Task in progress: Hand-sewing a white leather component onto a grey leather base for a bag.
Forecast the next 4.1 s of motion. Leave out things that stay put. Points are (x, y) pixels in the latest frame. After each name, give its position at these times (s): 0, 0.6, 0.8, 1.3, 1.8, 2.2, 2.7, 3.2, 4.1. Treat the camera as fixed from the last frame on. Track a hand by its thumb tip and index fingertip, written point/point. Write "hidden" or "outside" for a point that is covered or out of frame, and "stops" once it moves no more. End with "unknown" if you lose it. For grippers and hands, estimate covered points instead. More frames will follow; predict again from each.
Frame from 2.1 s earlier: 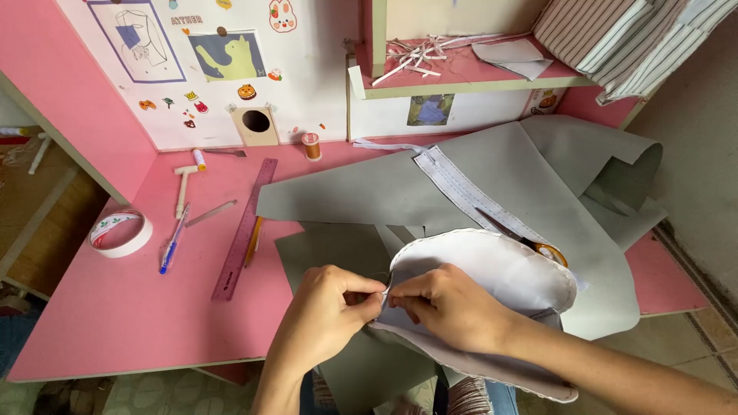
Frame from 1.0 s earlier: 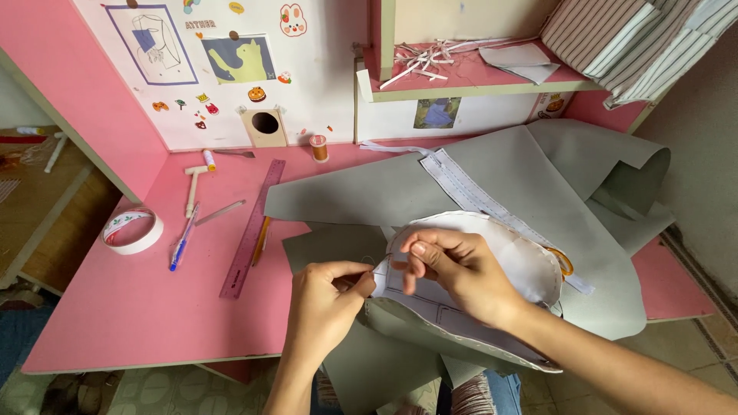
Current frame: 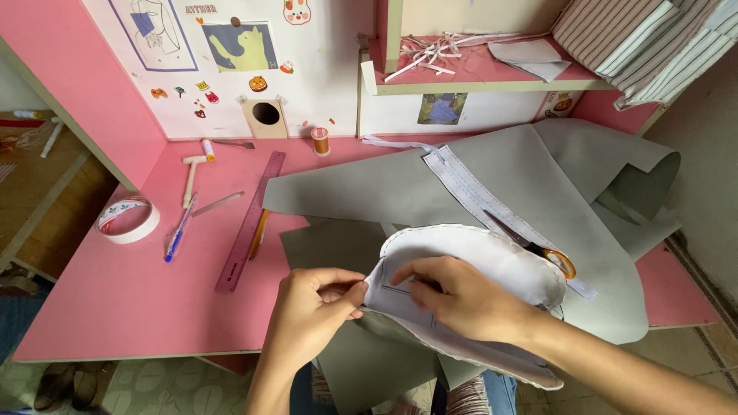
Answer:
grey leather bag with white lining: (467, 297) (469, 306) (467, 307) (468, 314) (464, 309) (467, 312) (465, 314) (463, 312) (471, 309)
sewing needle with thread: (395, 280) (371, 291) (369, 292) (371, 291) (372, 291) (373, 294) (372, 292) hidden hidden
left hand: (364, 288)/(374, 284) (366, 291)/(369, 288) (366, 292)/(367, 290) (367, 298)/(373, 293) (360, 296)/(364, 291) (360, 291)/(360, 290) (358, 295)/(362, 294) (355, 292)/(361, 285) (364, 288)/(368, 283)
right hand: (409, 283)/(392, 291) (381, 288)/(370, 303) (378, 287)/(370, 306) (380, 285)/(375, 307) (391, 288)/(371, 300) (381, 291)/(371, 300) (380, 287)/(370, 300) (369, 282)/(363, 297) (379, 283)/(384, 302)

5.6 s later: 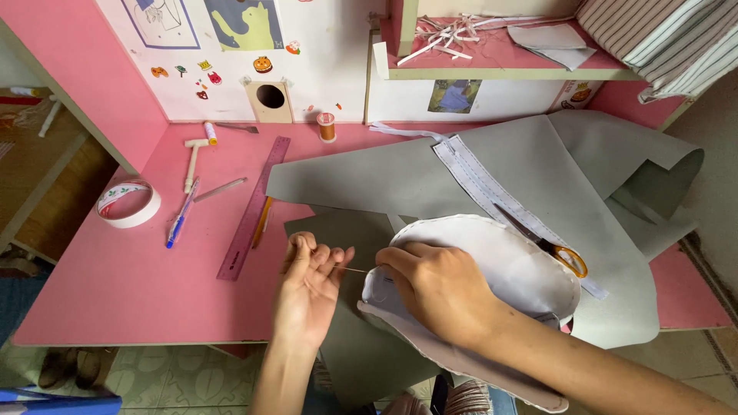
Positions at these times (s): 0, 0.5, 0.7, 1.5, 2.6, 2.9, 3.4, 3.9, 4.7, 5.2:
grey leather bag with white lining: (475, 300) (474, 298) (474, 299) (475, 307) (469, 303) (470, 305) (468, 310) (466, 311) (468, 318) (471, 308)
sewing needle with thread: (344, 269) (282, 272) (293, 254) (368, 259) (373, 284) (372, 282) (369, 278) (367, 277) hidden hidden
left hand: (303, 241)/(311, 251) (263, 238)/(279, 250) (283, 246)/(296, 252) (366, 266)/(345, 253) (356, 276)/(363, 280) (356, 276)/(362, 279) (356, 280)/(362, 281) (354, 277)/(360, 279) (356, 283)/(362, 286) (355, 280)/(343, 269)
right hand: (395, 264)/(384, 262) (397, 263)/(384, 264) (396, 267)/(381, 266) (372, 258)/(357, 260) (389, 279)/(380, 292) (387, 278)/(373, 287) (385, 278)/(374, 297) (387, 279)/(371, 297) (385, 281)/(357, 293) (378, 277)/(366, 293)

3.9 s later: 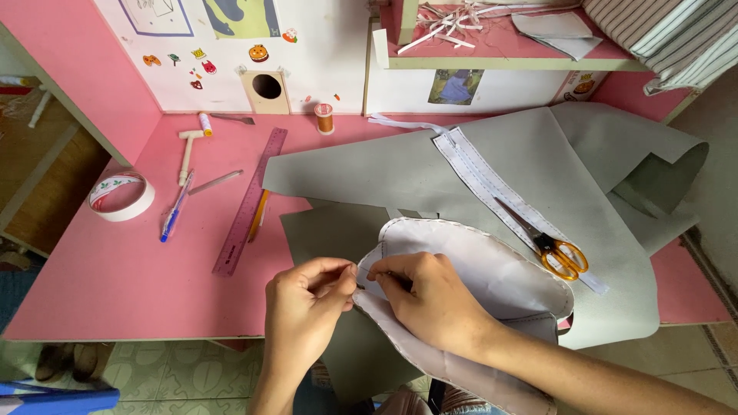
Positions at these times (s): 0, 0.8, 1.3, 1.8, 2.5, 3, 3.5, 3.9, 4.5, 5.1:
grey leather bag with white lining: (467, 309) (469, 316) (472, 306) (477, 311) (473, 297) (502, 307) (527, 322) (539, 327) stops
sewing needle with thread: (366, 273) hidden hidden hidden (321, 262) (397, 282) (429, 299) stops
left hand: (352, 273)/(358, 275) (354, 280)/(361, 283) (353, 276)/(341, 265) (368, 284)/(355, 269) (310, 245)/(329, 236) (386, 286)/(394, 284) (409, 298)/(414, 301) (417, 299)/(423, 299) stops
right hand: (386, 275)/(369, 294) (383, 277)/(355, 290) (376, 273)/(365, 290) (400, 290)/(369, 293) (351, 277)/(371, 285) (413, 300)/(397, 268) (434, 317)/(417, 274) (440, 320)/(424, 276) (435, 319)/(419, 275) (432, 321)/(416, 275)

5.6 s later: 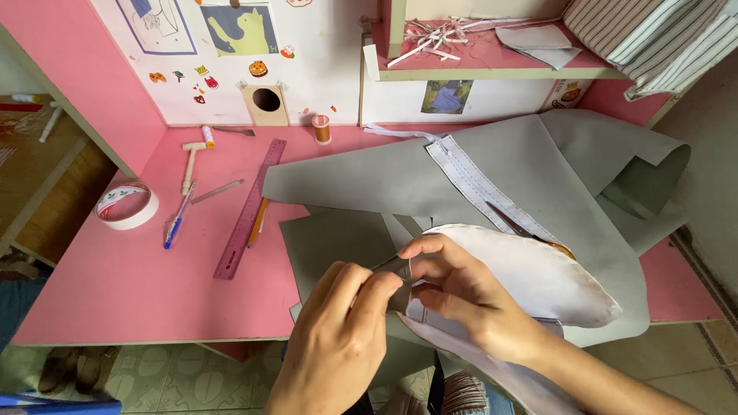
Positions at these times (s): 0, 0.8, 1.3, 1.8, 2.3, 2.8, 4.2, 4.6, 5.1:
grey leather bag with white lining: (502, 314) (469, 299) (467, 297) (468, 301) (472, 303) (472, 299) stops
sewing needle with thread: (406, 281) hidden hidden hidden hidden (371, 261) (375, 264) (360, 266) (370, 265)
left hand: (366, 283)/(393, 287) (332, 277)/(363, 264) (331, 279)/(362, 263) (328, 280)/(360, 276) (359, 261)/(368, 249) (357, 259)/(369, 257) (366, 266)/(368, 276) (350, 263)/(352, 262) (365, 267)/(367, 271)
right hand: (419, 295)/(401, 261) (376, 275)/(374, 283) (380, 270)/(374, 277) (382, 271)/(394, 288) (379, 273)/(368, 270) (389, 270)/(372, 274) (380, 265)/(387, 283) (389, 272)/(378, 279) (374, 277)/(374, 288)

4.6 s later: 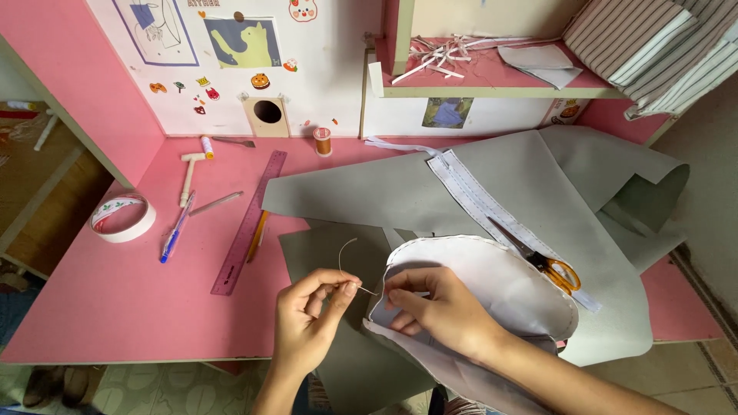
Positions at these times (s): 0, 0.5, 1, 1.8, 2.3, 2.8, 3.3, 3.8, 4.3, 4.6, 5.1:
sewing needle with thread: (364, 289) (375, 289) (377, 297) (376, 295) (376, 293) (377, 292) (382, 303) (388, 297) (391, 306) (385, 305) (429, 281)
left hand: (354, 286)/(356, 285) (370, 292)/(372, 295) (365, 306)/(363, 322) (365, 307)/(373, 310) (366, 296)/(350, 321) (368, 292)/(376, 301) (369, 311)/(383, 317) (370, 316)/(377, 327) (375, 310)/(386, 311) (375, 308)/(383, 313) (372, 302)/(376, 285)
right hand: (393, 295)/(382, 302) (378, 300)/(378, 311) (398, 296)/(378, 305) (389, 296)/(373, 308) (392, 300)/(383, 313) (392, 296)/(370, 306) (395, 308)/(391, 331) (399, 291)/(398, 306) (398, 293)/(394, 325) (395, 310)/(380, 319) (438, 290)/(434, 288)

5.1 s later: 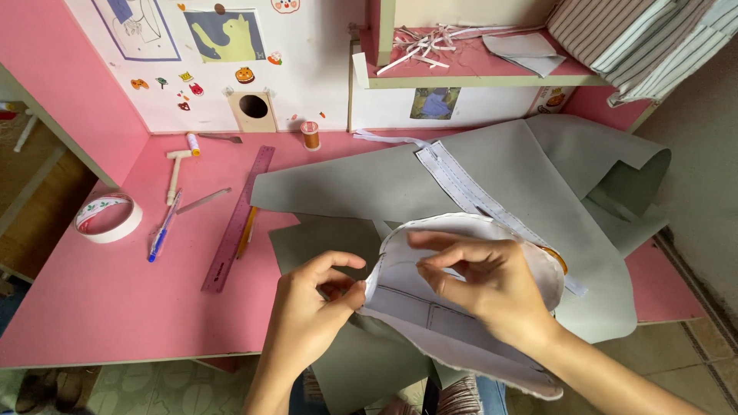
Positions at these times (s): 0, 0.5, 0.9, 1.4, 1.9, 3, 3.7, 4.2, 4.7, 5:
grey leather bag with white lining: (464, 300) (465, 306) (469, 310) (469, 310) (464, 321) (465, 322) (467, 318) (475, 316) (472, 321) (454, 322)
sewing needle with thread: (416, 266) (400, 259) (395, 268) (392, 257) (400, 297) (368, 296) hidden hidden hidden hidden
left hand: (362, 290)/(365, 273) (368, 278)/(369, 262) (403, 279)/(411, 276) (383, 274)/(384, 267) (364, 301)/(365, 292) (358, 302)/(362, 299) (357, 295)/(357, 291) (370, 296)/(370, 283) (355, 281)/(362, 285) (323, 273)/(336, 280)
right hand: (425, 275)/(422, 273) (407, 267)/(400, 264) (407, 272)/(395, 264) (424, 249)/(414, 244) (412, 300)/(424, 317) (382, 298)/(365, 309) (377, 292)/(381, 317) (373, 290)/(374, 309) (373, 287)/(372, 291) (384, 282)/(365, 275)

